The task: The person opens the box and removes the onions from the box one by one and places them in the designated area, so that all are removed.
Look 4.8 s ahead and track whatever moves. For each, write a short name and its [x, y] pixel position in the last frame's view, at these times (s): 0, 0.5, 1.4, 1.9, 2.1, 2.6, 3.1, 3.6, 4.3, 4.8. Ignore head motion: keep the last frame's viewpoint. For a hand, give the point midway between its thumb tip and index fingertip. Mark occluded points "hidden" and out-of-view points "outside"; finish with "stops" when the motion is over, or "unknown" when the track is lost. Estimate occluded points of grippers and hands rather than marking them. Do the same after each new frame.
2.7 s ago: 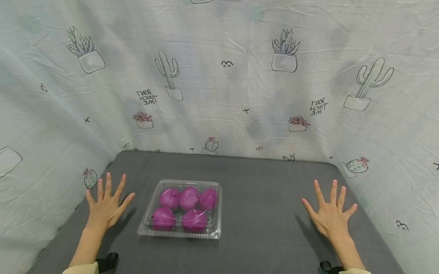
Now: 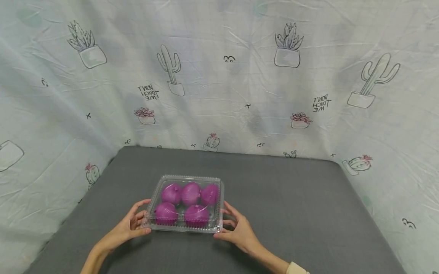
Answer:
right hand: [216, 220] [217, 220] [218, 223] [217, 224] [217, 223] [220, 222] [220, 225] [221, 221] [216, 230] [223, 223]

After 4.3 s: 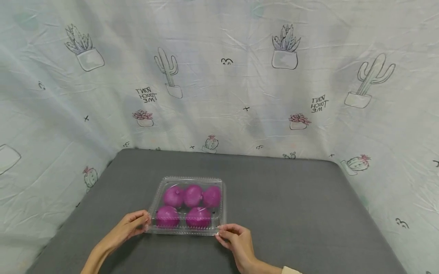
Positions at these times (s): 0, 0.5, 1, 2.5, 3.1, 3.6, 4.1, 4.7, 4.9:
right hand: [216, 232] [222, 224] [225, 210] [217, 146] [218, 145] [217, 154] [216, 156] [218, 157] [217, 164]

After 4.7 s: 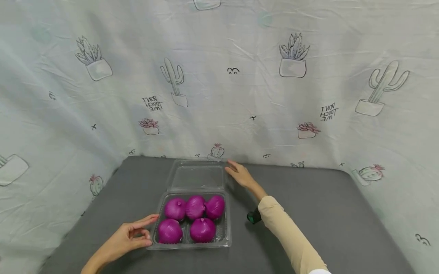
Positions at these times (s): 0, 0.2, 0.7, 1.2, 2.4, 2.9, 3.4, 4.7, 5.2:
purple onion: [215, 207] [215, 207] [215, 207] [215, 207] [215, 208] [215, 209] [216, 210] [237, 216] [251, 235]
right hand: [225, 166] [224, 173] [224, 203] [220, 205] [210, 211] [211, 210] [213, 210] [228, 216] [240, 238]

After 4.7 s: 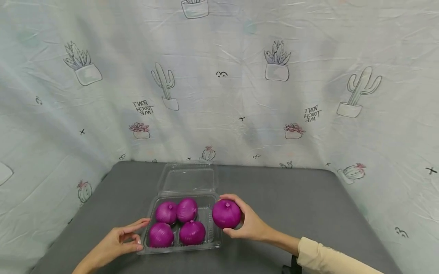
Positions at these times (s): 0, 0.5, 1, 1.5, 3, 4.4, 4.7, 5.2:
purple onion: [226, 214] [240, 232] [246, 239] [246, 248] [245, 203] [235, 179] stops
right hand: [219, 216] [231, 237] [238, 246] [238, 254] [238, 207] [229, 182] stops

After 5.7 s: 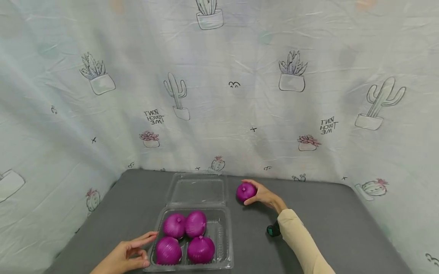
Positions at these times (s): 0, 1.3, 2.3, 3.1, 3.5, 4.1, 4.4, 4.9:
right hand: [242, 193] [257, 192] [270, 202] [268, 215] [259, 222] [231, 232] [212, 237] [186, 237]

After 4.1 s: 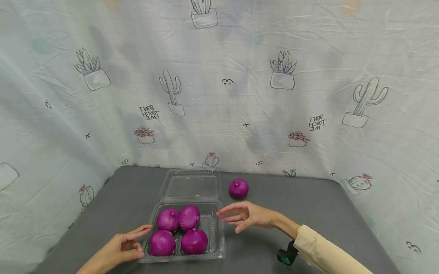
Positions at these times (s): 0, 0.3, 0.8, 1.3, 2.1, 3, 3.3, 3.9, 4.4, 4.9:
purple onion: [194, 242] [194, 242] [194, 242] [197, 243] [205, 242] [206, 243] [205, 241] [207, 239] [222, 227] [247, 207]
purple onion: [189, 218] [189, 218] [189, 218] [189, 218] [192, 219] [195, 218] [195, 218] [196, 225] [199, 234] [199, 234]
right hand: [225, 224] [207, 229] [181, 229] [181, 230] [200, 235] [200, 249] [199, 245] [203, 242] [216, 230] [239, 211]

